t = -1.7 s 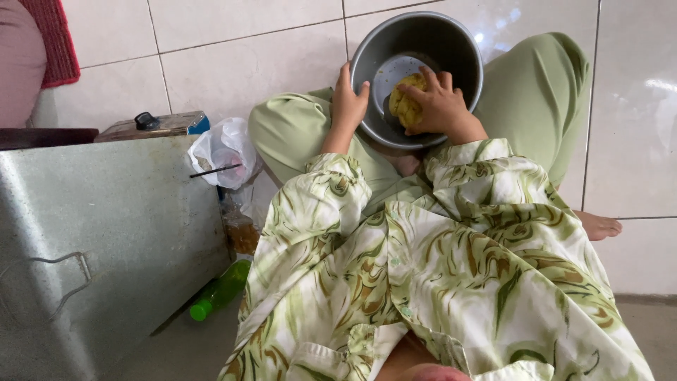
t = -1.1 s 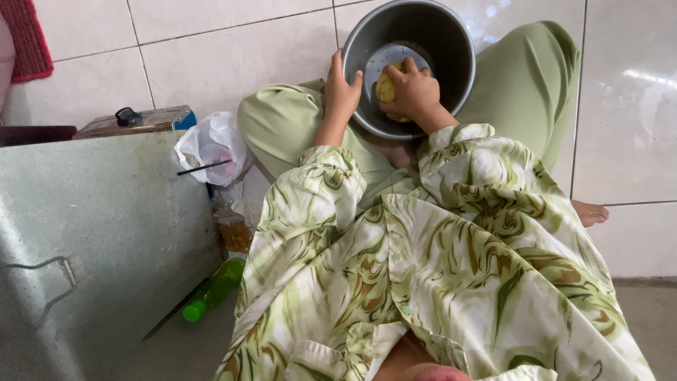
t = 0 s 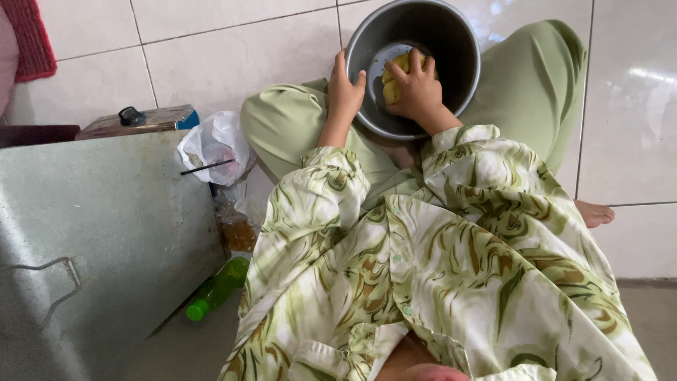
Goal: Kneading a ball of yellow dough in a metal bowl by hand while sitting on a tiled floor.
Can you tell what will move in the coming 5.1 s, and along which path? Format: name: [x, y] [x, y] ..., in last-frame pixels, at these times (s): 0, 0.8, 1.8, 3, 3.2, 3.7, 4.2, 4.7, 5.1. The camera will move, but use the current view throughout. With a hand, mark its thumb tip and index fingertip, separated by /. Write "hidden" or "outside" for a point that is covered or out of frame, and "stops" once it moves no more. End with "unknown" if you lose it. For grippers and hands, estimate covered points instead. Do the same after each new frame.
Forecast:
yellow dough ball: [405, 78] [396, 80] [403, 86] [392, 88] [408, 64] [400, 70] [408, 59] [387, 87] [387, 79]
right hand: [398, 105]/[388, 64] [398, 102]/[394, 57] [398, 105]/[401, 60] [388, 105]/[388, 60] [401, 91]/[399, 48] [389, 97]/[383, 55] [401, 62]/[417, 28] [376, 122]/[387, 60] [376, 104]/[400, 51]

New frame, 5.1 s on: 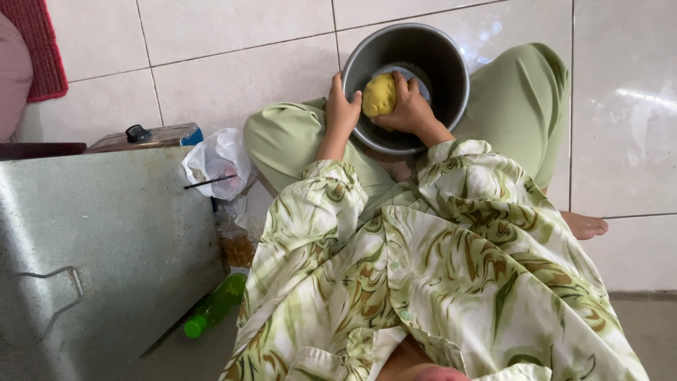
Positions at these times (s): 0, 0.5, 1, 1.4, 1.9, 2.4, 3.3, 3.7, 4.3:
yellow dough ball: [383, 96] [399, 90] [398, 93] [381, 92] [401, 82] [403, 95] [398, 87] [393, 97] [401, 90]
right hand: [373, 120]/[394, 71] [393, 105]/[409, 67] [407, 113]/[403, 66] [375, 124]/[373, 67] [397, 103]/[397, 65] [388, 124]/[392, 74] [373, 103]/[374, 79] [400, 130]/[382, 79] [398, 107]/[400, 67]

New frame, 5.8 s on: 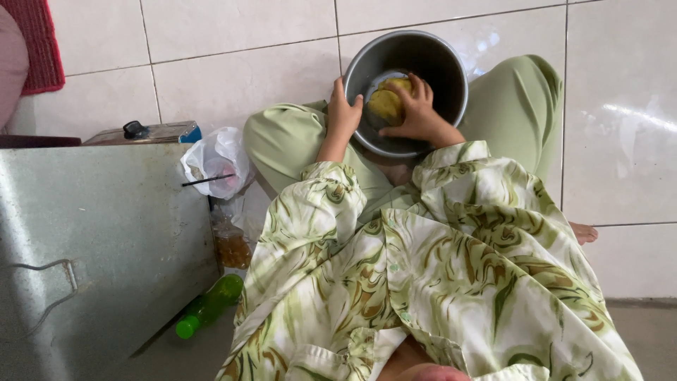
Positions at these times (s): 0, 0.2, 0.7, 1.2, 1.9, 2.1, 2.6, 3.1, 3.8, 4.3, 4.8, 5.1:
yellow dough ball: [390, 102] [391, 98] [397, 89] [392, 93] [397, 86] [383, 105] [378, 102] [406, 82] [406, 84] [396, 96] [397, 93] [388, 103]
left hand: [359, 95]/[346, 79] [359, 95]/[345, 78] [358, 98]/[344, 76] [358, 94]/[344, 77] [358, 95]/[344, 78] [356, 97]/[344, 76] [354, 94]/[341, 76] [355, 89]/[345, 62] [418, 109]/[410, 71] [404, 103]/[388, 75] [392, 85]/[387, 73] [364, 79]/[374, 73]
right hand: [380, 136]/[389, 84] [385, 122]/[384, 83] [390, 98]/[406, 63] [387, 128]/[387, 78] [395, 91]/[407, 63] [419, 73]/[428, 49] [361, 124]/[369, 83] [397, 99]/[403, 66] [421, 69]/[422, 58] [398, 57]/[400, 60] [407, 68]/[409, 72] [386, 123]/[378, 84]

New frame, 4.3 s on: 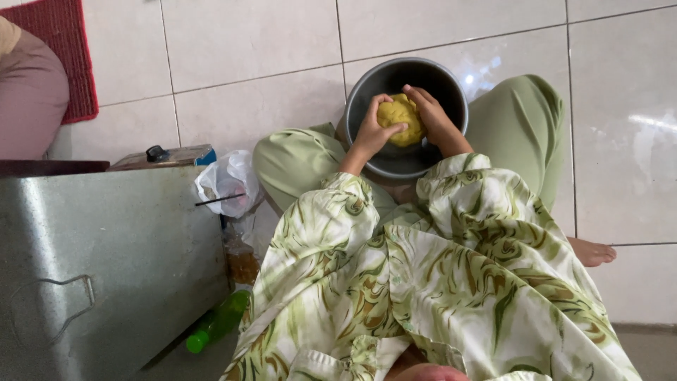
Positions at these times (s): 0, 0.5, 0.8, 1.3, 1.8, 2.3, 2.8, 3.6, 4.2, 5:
yellow dough ball: [401, 120] [401, 118] [395, 126] [404, 116] [391, 123] [386, 131] [389, 136] [386, 119] [394, 110] [393, 130]
left hand: [410, 126]/[393, 101] [397, 110]/[392, 99] [370, 105]/[380, 98] [360, 108]/[365, 105] [381, 103]/[383, 100] [369, 109]/[372, 106] [385, 109]/[389, 122] [377, 111]/[371, 104] [366, 105]/[378, 104] [387, 115]/[373, 112]
right hand: [401, 84]/[404, 86] [411, 94]/[413, 97] [394, 145]/[384, 109] [394, 118]/[417, 92] [390, 107]/[401, 100] [392, 107]/[395, 114] [399, 109]/[398, 113] [403, 100]/[403, 99] [392, 126]/[405, 94] [397, 113]/[408, 112]

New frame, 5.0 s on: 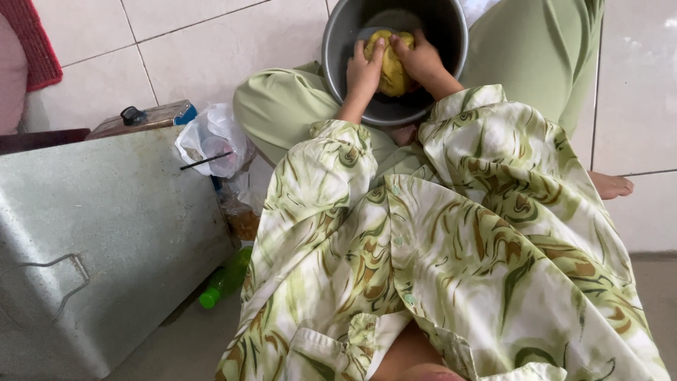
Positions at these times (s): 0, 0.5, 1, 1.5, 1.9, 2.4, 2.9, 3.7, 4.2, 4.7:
yellow dough ball: [390, 62] [397, 53] [393, 53] [390, 50] [388, 50] [387, 47] [379, 51] [388, 41] [376, 49] [377, 45]
left hand: [382, 44]/[366, 41] [399, 66]/[395, 50] [390, 42]/[384, 32] [381, 23]/[372, 32] [361, 45]/[371, 27] [341, 43]/[341, 22] [340, 43]/[336, 23] stops
right hand: [394, 40]/[408, 37] [412, 20]/[403, 14] [393, 29]/[392, 21] [401, 15]/[404, 15] [373, 53]/[380, 19] [381, 50]/[398, 25] [380, 65]/[386, 17] [391, 39]/[402, 13] [367, 75]/[384, 19] [376, 63]/[381, 15]

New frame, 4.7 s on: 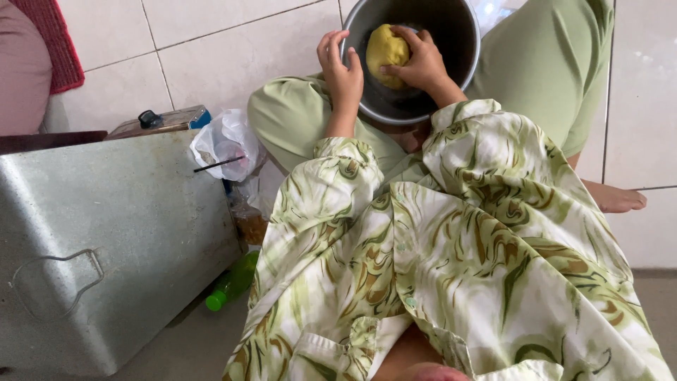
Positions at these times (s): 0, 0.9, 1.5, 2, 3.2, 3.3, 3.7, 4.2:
yellow dough ball: [388, 56] [383, 68] [383, 64] [391, 59] [401, 65] [402, 67] [405, 73] [404, 78]
left hand: [351, 52]/[349, 33] [362, 58]/[366, 49] [358, 59]/[361, 46] [357, 59]/[367, 47] [352, 62]/[360, 43] stops
right hand: [387, 73]/[393, 28] [398, 60]/[400, 26] [394, 45]/[402, 34] [395, 37]/[401, 12] [403, 78]/[405, 28] [406, 84]/[403, 36] [392, 94]/[380, 44] [386, 55]/[398, 42]

